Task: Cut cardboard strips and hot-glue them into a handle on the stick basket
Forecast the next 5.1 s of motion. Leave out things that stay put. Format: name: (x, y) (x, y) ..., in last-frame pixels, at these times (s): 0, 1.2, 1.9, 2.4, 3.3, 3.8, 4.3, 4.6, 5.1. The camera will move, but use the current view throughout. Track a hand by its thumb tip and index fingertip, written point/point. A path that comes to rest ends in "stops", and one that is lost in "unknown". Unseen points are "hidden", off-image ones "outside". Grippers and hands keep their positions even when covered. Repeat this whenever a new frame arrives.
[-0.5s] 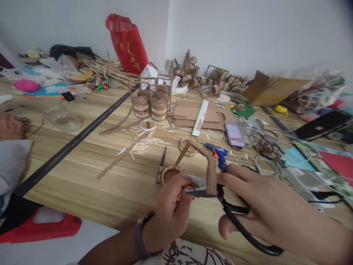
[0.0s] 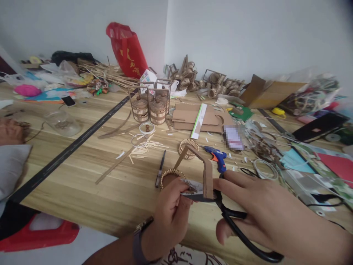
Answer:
black-handled scissors: (226, 208) (237, 199) (226, 206) stops
folded cardboard handle strip: (197, 152) (194, 152) (202, 153) (199, 160) (194, 170) (190, 167) (190, 168) (190, 165) (206, 178)
left hand: (188, 193)/(197, 200) (186, 190)/(198, 191) (205, 186)/(214, 187) (204, 186)/(213, 186) (211, 197)/(218, 199) (213, 184)/(214, 178) (213, 183)/(211, 176) (215, 187)/(213, 173) (206, 209)/(223, 207)
right hand: (210, 225)/(218, 204) (220, 200)/(225, 191) (239, 183)/(234, 184) (216, 199)/(223, 211) (206, 199)/(202, 204) (208, 189)/(197, 182) (207, 187)/(196, 187) (210, 184)/(204, 190) (210, 182)/(205, 190)

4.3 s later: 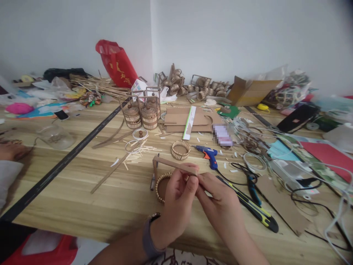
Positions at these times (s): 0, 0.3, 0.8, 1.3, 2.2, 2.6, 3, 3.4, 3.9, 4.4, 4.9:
folded cardboard handle strip: (176, 166) (177, 163) (189, 172) (190, 171) (191, 169) (181, 166) (186, 167) (190, 168) (189, 169) (185, 171) (186, 168)
left hand: (195, 175)/(196, 170) (198, 179)/(198, 168) (186, 197)/(200, 193) (200, 172)/(199, 176) (190, 171)/(195, 157) (170, 182)/(167, 165) (176, 155)/(178, 151) (206, 167)/(212, 169) (211, 165)/(208, 175) (210, 168)/(210, 175) (174, 158)/(170, 171)
right hand: (194, 181)/(184, 182) (195, 177)/(191, 184) (194, 176)/(192, 184) (196, 175)/(201, 188) (194, 176)/(190, 177) (196, 173)/(192, 175) (200, 171)/(197, 174) (200, 172)/(194, 174) (198, 173)/(194, 178) stops

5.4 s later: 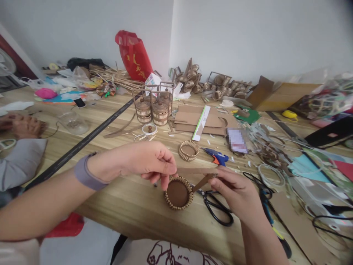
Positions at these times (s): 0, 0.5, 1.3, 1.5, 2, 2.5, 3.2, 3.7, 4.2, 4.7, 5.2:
folded cardboard handle strip: (194, 172) (197, 180) (197, 176) (197, 178) (192, 173) (190, 174) (187, 173) (190, 174) (187, 174) (183, 172) hidden
left hand: (187, 177)/(170, 179) (184, 177)/(168, 180) (183, 184)/(167, 182) (179, 164)/(171, 166) (212, 175)/(220, 180) (225, 175)/(215, 185) (225, 177)/(212, 184) (223, 182)/(216, 187) (208, 175)/(212, 182) (217, 172)/(213, 171) (210, 176)/(196, 181)
right hand: (207, 177)/(202, 181) (206, 178)/(204, 185) (205, 176)/(201, 184) (205, 176)/(200, 182) (205, 179)/(198, 180) (204, 179)/(197, 180) (202, 182)/(197, 183) (205, 181)/(202, 185) (206, 179)/(203, 191) (205, 177)/(202, 186) (206, 180)/(204, 192)

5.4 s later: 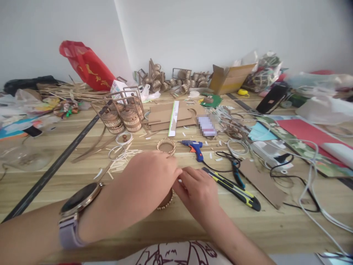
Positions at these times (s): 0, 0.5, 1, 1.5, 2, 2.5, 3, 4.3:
blue hot glue gun: (195, 147) (195, 146) (195, 146) (202, 143) (213, 161) (209, 168) stops
folded cardboard handle strip: hidden hidden hidden (178, 163) (178, 168) (178, 168) (178, 170) (180, 171)
left hand: (173, 167)/(166, 180) (173, 168)/(167, 180) (173, 168)/(166, 181) (173, 166)/(167, 170) (171, 172)/(164, 176) stops
right hand: (175, 175)/(176, 182) (201, 158)/(201, 156) (194, 153)/(201, 152) (199, 151)/(202, 150) (215, 166)/(207, 173) (208, 173)/(201, 184) (208, 175)/(200, 187) (208, 175)/(205, 187)

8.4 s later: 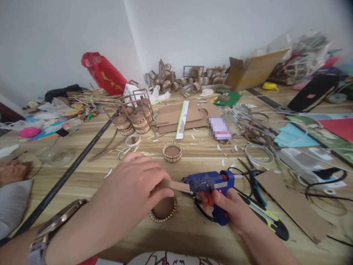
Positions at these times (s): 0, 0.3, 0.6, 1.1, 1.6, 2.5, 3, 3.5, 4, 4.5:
folded cardboard handle strip: (176, 185) (176, 186) (177, 186) (176, 186) (177, 186) (177, 187) (177, 187) (178, 188) (173, 192) (174, 191)
right hand: (211, 192)/(204, 201) (210, 192)/(205, 199) (210, 193)/(205, 199) (209, 196)/(204, 200) (208, 197)/(204, 201) (212, 192)/(204, 200) (208, 192)/(204, 200) (209, 193)/(204, 200) (207, 196)/(206, 206) (210, 200)/(207, 206)

